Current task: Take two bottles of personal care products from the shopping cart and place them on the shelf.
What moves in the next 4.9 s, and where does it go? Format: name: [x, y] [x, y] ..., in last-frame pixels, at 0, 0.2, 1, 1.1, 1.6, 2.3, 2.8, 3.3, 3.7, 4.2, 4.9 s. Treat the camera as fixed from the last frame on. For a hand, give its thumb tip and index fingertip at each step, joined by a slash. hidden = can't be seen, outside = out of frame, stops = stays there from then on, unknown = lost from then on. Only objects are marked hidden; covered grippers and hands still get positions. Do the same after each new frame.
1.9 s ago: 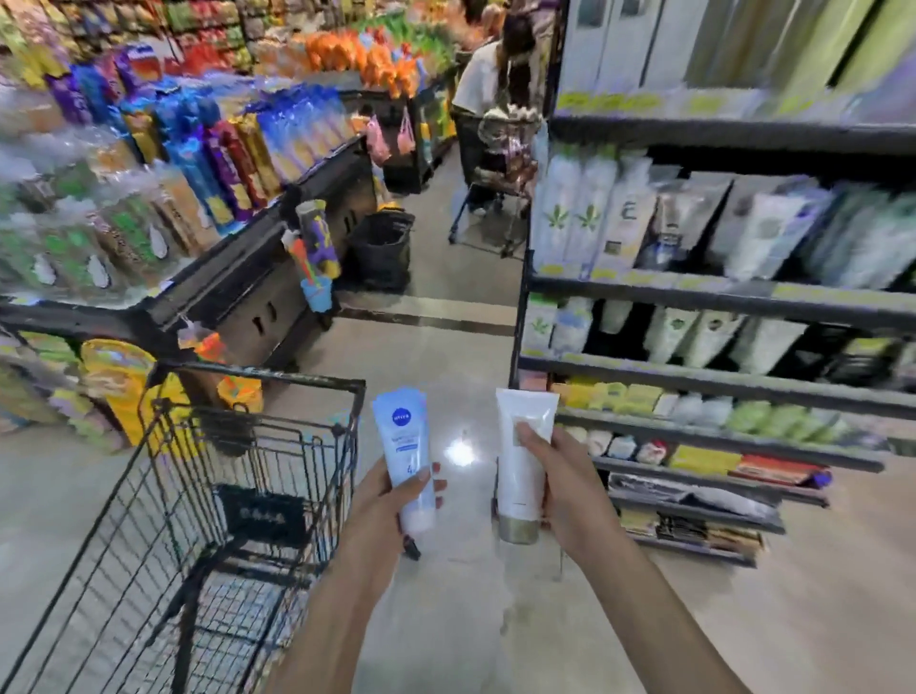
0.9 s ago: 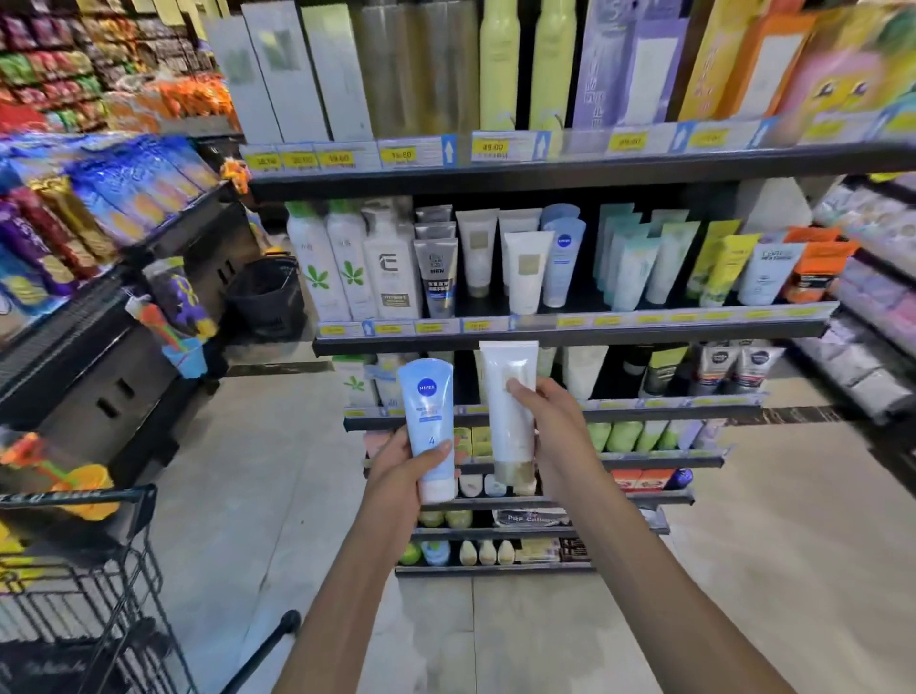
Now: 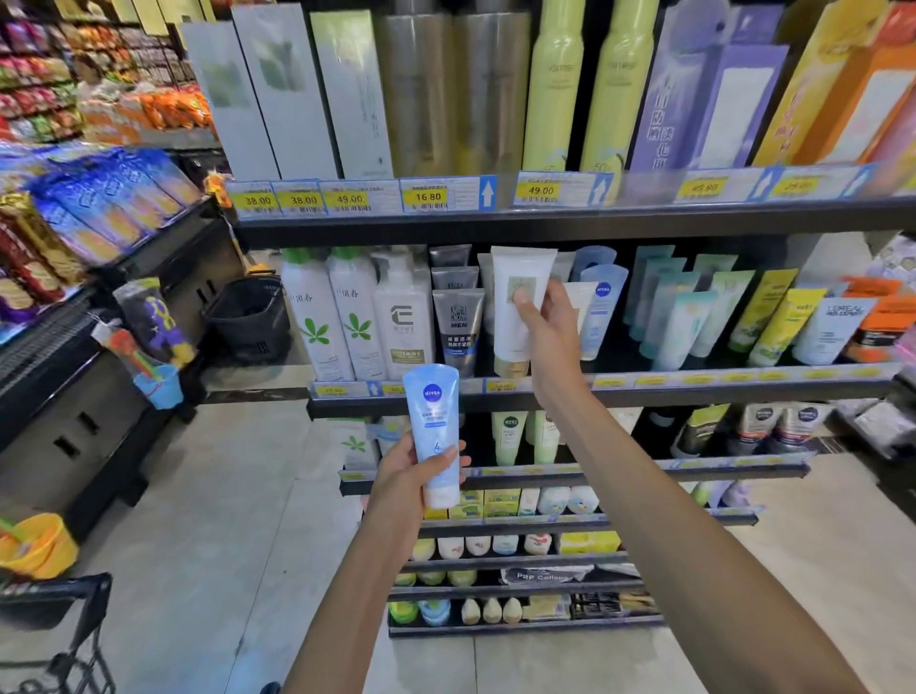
blue Nivea tube: [434, 434] [435, 425] [432, 426] [431, 427] [445, 435] [448, 439] [450, 440] [451, 443] [453, 437] [499, 416] [651, 344]
white tube with gold cap: [518, 310] [510, 315] [503, 325] stops
left hand: [455, 453]/[444, 425] [455, 444]/[444, 418] [451, 444]/[441, 418] [451, 446]/[441, 420] [464, 456]/[454, 427] [468, 460]/[457, 428] [470, 461]/[460, 432] [471, 464]/[461, 434] [473, 459]/[464, 430] [519, 441]/[504, 409] [667, 367]/[640, 340]
right hand: [519, 295]/[523, 283] [511, 303]/[518, 286] [508, 321]/[514, 303] [508, 324]/[513, 305] [493, 335]/[518, 311] [498, 335]/[523, 315] [502, 340]/[517, 326] [492, 348]/[515, 326] [498, 353]/[516, 336] [608, 370]/[613, 362] [703, 382]/[710, 370]

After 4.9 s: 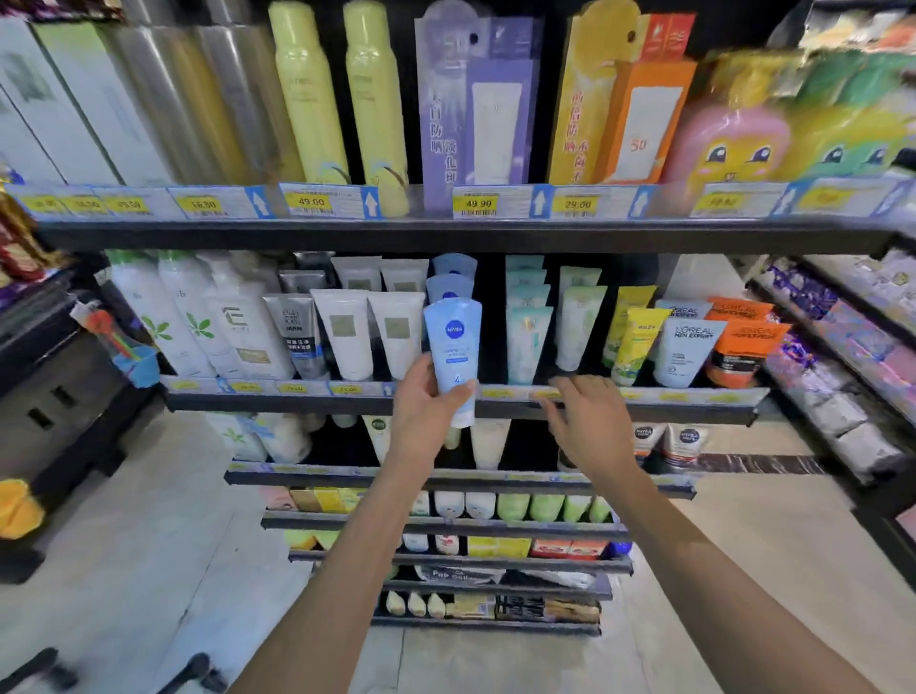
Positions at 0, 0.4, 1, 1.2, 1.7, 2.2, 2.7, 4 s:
blue Nivea tube: [455, 359] [466, 327] [461, 329] [457, 338] [459, 337] [454, 335] [457, 337] hidden
left hand: [475, 383]/[456, 355] [480, 348]/[458, 326] [473, 350]/[450, 332] [466, 362]/[447, 350] [474, 366]/[444, 355] [471, 369]/[445, 359] [410, 506]/[381, 483] outside
right hand: [545, 398]/[560, 387] [546, 397]/[561, 388] [544, 398]/[560, 387] [545, 397]/[559, 386] [545, 398]/[559, 387] [549, 407]/[559, 385] [485, 498]/[479, 473] outside

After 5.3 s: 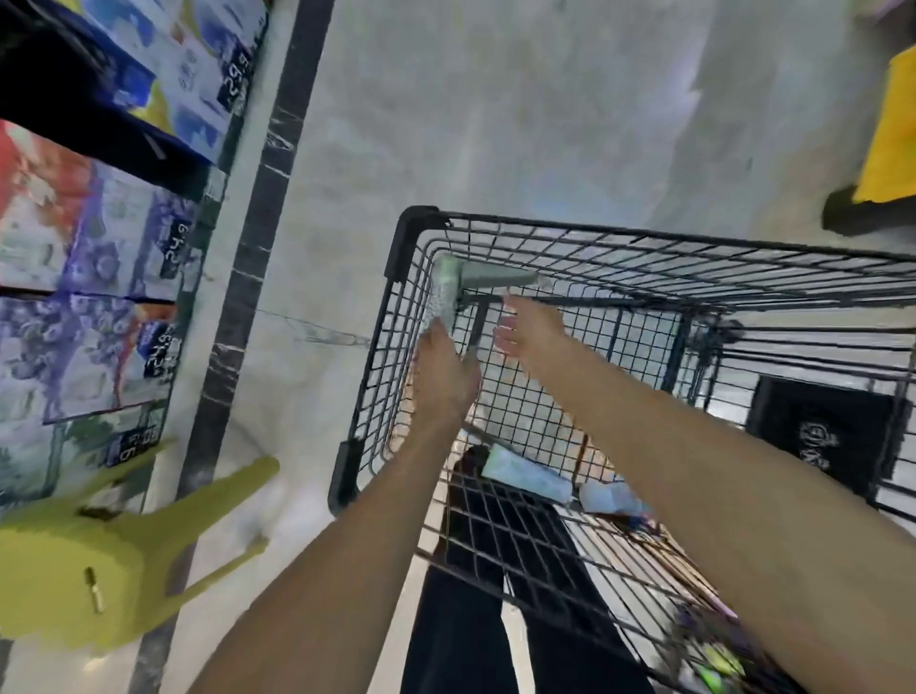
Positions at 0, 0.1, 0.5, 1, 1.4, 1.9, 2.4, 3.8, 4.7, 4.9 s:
light green tube with round dark green logo: [444, 292] [444, 292] [449, 286] [465, 290] [503, 331] [706, 478] outside hidden hidden hidden
sage green tube with black cap: [497, 275] [497, 275] [489, 271] [573, 293] [639, 361] outside outside hidden hidden hidden
left hand: [468, 350]/[435, 320] [465, 343]/[428, 312] [456, 336]/[432, 297] [458, 311]/[451, 298] [516, 347]/[502, 324] outside/[876, 460] outside unknown
right hand: [498, 299]/[501, 310] [493, 287]/[499, 297] [498, 279]/[506, 278] [576, 305]/[576, 300] [664, 352]/[646, 341] outside outside unknown

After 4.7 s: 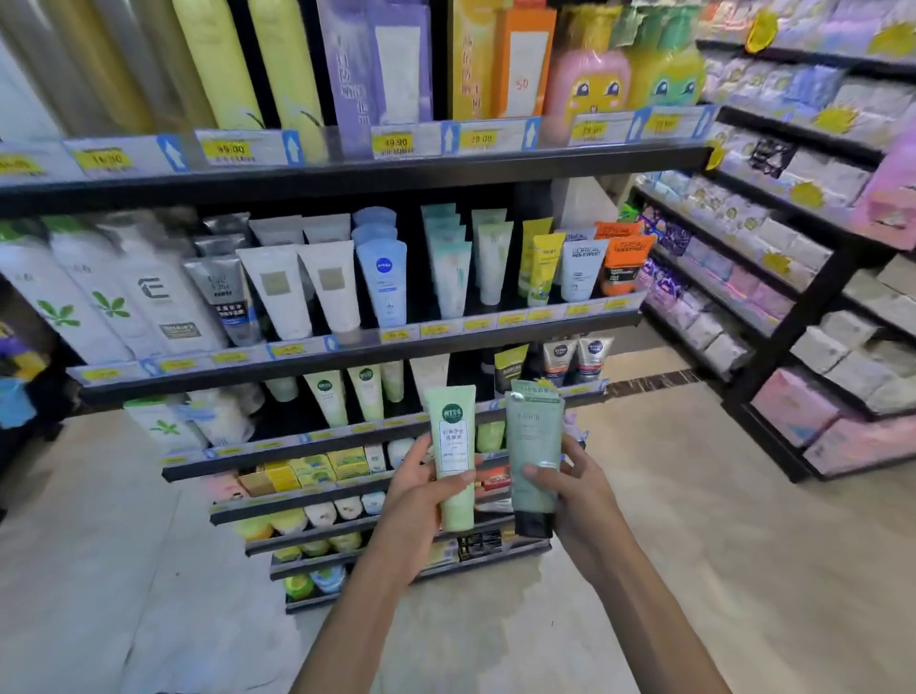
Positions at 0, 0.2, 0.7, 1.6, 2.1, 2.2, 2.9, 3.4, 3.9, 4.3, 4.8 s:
light green tube with round dark green logo: [454, 456] [463, 442] [433, 438] [396, 383] [400, 379] [400, 378] [397, 384] stops
sage green tube with black cap: [534, 458] [546, 431] [536, 426] [503, 438] [499, 442] [500, 444] [505, 445] [516, 444] [486, 448] [376, 461] [285, 463]
left hand: [474, 481]/[455, 434] [486, 463]/[461, 422] [468, 445]/[434, 437] [414, 392]/[381, 384] [413, 385]/[382, 379] [413, 385]/[382, 378] [413, 397]/[388, 396] [410, 401]/[392, 399] [367, 448]/[343, 439] [278, 459]/[260, 444] [244, 453]/[244, 452]
right hand: [522, 477]/[530, 433] [535, 450]/[537, 416] [526, 449]/[521, 420] [500, 457]/[499, 429] [499, 465]/[497, 434] [498, 466]/[499, 435] [505, 470]/[504, 436] [512, 470]/[509, 435] [479, 474]/[474, 442] [377, 486]/[381, 451] [286, 481]/[302, 455]

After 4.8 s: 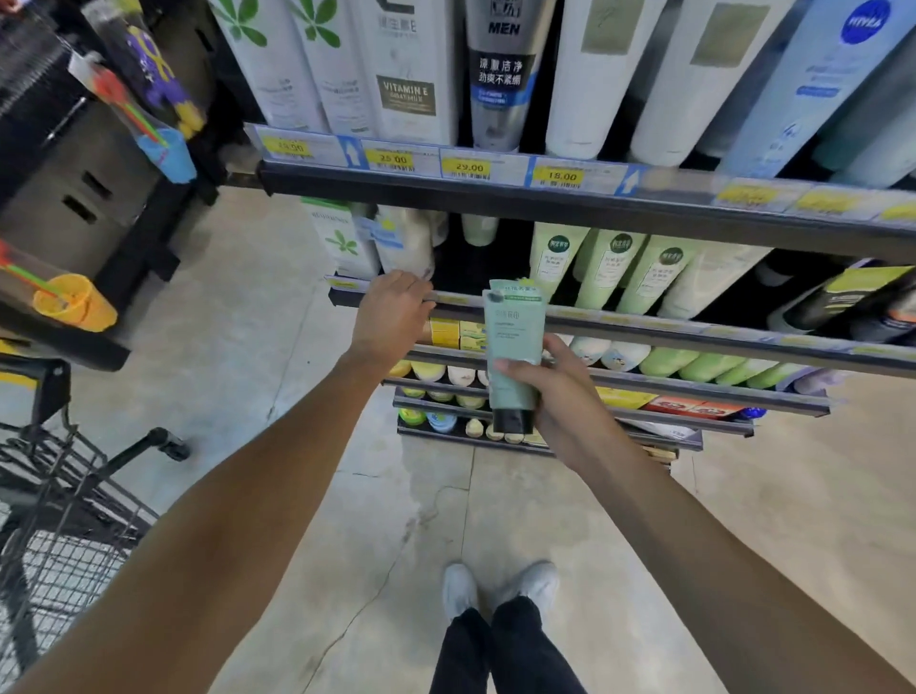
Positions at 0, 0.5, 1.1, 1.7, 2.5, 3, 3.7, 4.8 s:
sage green tube with black cap: [514, 355] [470, 257] [469, 247] [476, 247] stops
left hand: [427, 302]/[426, 299] [421, 299]/[422, 299] [422, 298]/[422, 299] [422, 299]/[423, 297] [380, 394]/[364, 365] outside outside outside
right hand: [496, 369]/[512, 335] [449, 259]/[480, 226] [451, 268]/[480, 234] [454, 270]/[484, 236] [453, 411]/[451, 381] [265, 652]/[239, 612] outside outside/[1, 622]

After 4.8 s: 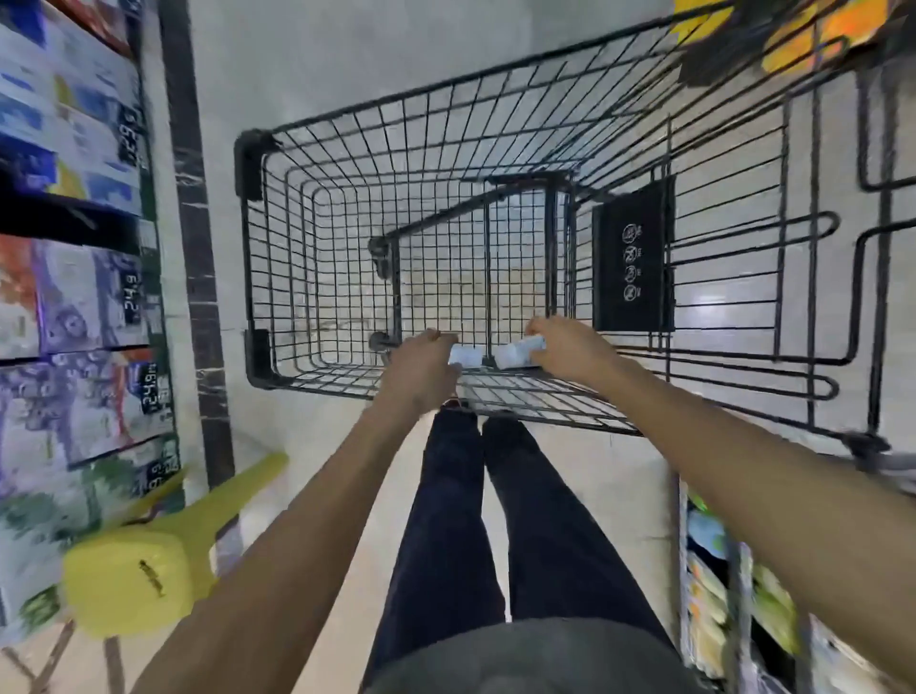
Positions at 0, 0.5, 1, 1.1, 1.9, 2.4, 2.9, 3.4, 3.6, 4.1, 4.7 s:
white tube with pale green top: [461, 355] [457, 356] [442, 358] [442, 355] [430, 276] [417, 273] [475, 386] outside outside outside outside
black tube with lime top and white cap: [518, 352] [519, 356] [526, 359] [523, 351] [542, 272] [641, 271] [769, 464] outside outside outside outside
left hand: [454, 365]/[450, 338] [445, 359]/[450, 343] [428, 363]/[438, 350] [431, 356]/[440, 343] [418, 273]/[403, 258] [392, 150]/[414, 189] [502, 352]/[514, 320] outside outside outside outside
right hand: [536, 356]/[530, 340] [531, 361]/[526, 338] [539, 362]/[535, 349] [540, 357]/[532, 342] [563, 290]/[556, 266] [727, 200]/[623, 158] outside/[726, 329] outside outside outside outside

